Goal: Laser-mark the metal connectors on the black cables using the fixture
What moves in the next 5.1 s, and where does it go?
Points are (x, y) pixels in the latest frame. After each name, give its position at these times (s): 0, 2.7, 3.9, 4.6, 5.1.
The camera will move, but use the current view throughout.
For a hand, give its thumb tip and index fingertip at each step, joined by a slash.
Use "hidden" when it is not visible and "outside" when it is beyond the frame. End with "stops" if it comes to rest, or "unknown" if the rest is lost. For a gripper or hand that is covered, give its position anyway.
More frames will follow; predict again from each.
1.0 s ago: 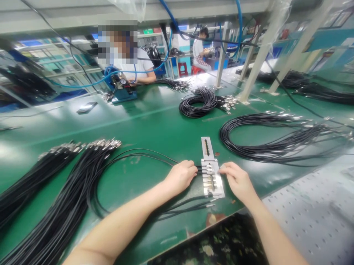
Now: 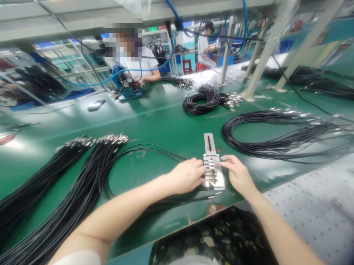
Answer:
small bunch of black cables: (141, 146) (123, 151) (129, 146) (143, 149) (143, 147)
left hand: (205, 182)/(205, 176) (201, 179)/(201, 178) (203, 185)/(208, 176) (199, 191)/(198, 192) (195, 180)/(196, 183)
right hand: (230, 167)/(217, 166) (234, 179)/(224, 174) (231, 181)/(217, 176) (235, 181)/(224, 176) (233, 183)/(219, 179)

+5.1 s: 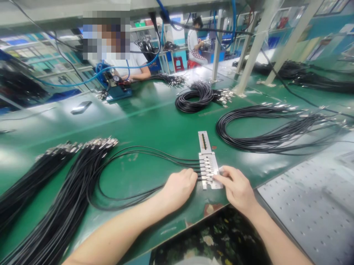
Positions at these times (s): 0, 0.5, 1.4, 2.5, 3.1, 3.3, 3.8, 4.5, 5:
hinged metal fixture: (209, 166) (208, 164) (209, 166) (207, 168) (342, 221) (346, 222) outside outside (348, 224)
small bunch of black cables: (133, 149) (132, 148) (127, 150) (130, 150) (205, 171) (211, 175) (214, 179) (215, 179) (209, 179)
left hand: (191, 180)/(192, 183) (196, 184)/(206, 180) (194, 185)/(205, 181) (195, 162)/(202, 158) (308, 201)/(312, 203) (316, 205)/(314, 207) (322, 212)/(318, 214) (317, 210)/(319, 214) (320, 212)/(314, 214)
right hand: (228, 179)/(215, 177) (223, 179)/(212, 179) (217, 160)/(208, 162) (206, 187)/(212, 182) outside outside outside outside outside

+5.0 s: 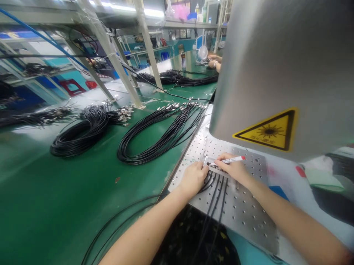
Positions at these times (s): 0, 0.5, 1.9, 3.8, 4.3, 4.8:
small bunch of black cables: (122, 217) (120, 218) (133, 211) (208, 196) stops
white marker with red end: (230, 160) (243, 165) (275, 182) stops
left hand: (204, 171)/(204, 173) (205, 171)/(204, 172) (203, 168)/(204, 160) unknown
right hand: (216, 161)/(218, 164) (228, 164)/(234, 171) (233, 181)/(233, 174) (279, 182)/(274, 176) (279, 181)/(274, 177) (270, 180)/(266, 174)

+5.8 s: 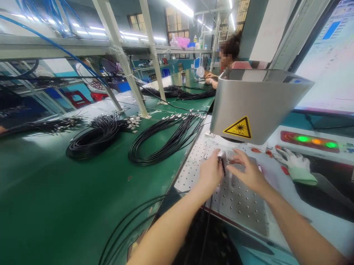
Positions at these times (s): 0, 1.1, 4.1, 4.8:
hinged metal fixture: (222, 162) (217, 169) stops
small bunch of black cables: (133, 219) (206, 198) (207, 192) (141, 216)
left hand: (219, 164)/(219, 152) (204, 169)/(207, 171) (151, 179)/(151, 175) (209, 171)/(205, 168)
right hand: (229, 167)/(230, 154) (228, 179)/(226, 175) (275, 191)/(270, 186) (228, 179)/(227, 167)

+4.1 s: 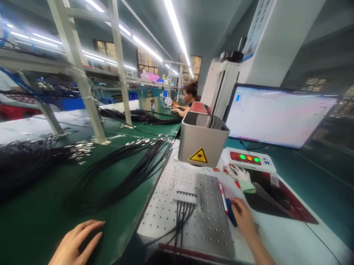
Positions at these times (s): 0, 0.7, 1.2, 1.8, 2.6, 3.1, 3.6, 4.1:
hinged metal fixture: (186, 194) (187, 193) (93, 219) outside outside outside outside hidden
small bunch of black cables: (178, 225) outside outside hidden hidden hidden hidden hidden
left hand: (101, 230)/(103, 223) (179, 198)/(175, 195) (72, 237)/(81, 224) outside outside outside outside outside
right hand: (234, 204)/(230, 200) (197, 203)/(196, 190) (108, 245)/(117, 209) outside outside/(30, 258) outside/(36, 259) outside/(39, 257) unknown

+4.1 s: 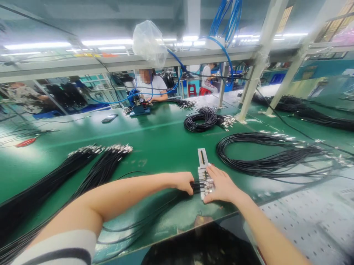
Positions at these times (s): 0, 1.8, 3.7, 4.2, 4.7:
small bunch of black cables: (152, 210) (99, 180) hidden hidden hidden
small bunch of black cables: hidden hidden (210, 180) (224, 199) (223, 211)
left hand: (191, 195)/(189, 192) (129, 139)/(128, 134) (222, 138)/(230, 147) (259, 181)/(252, 190) unknown

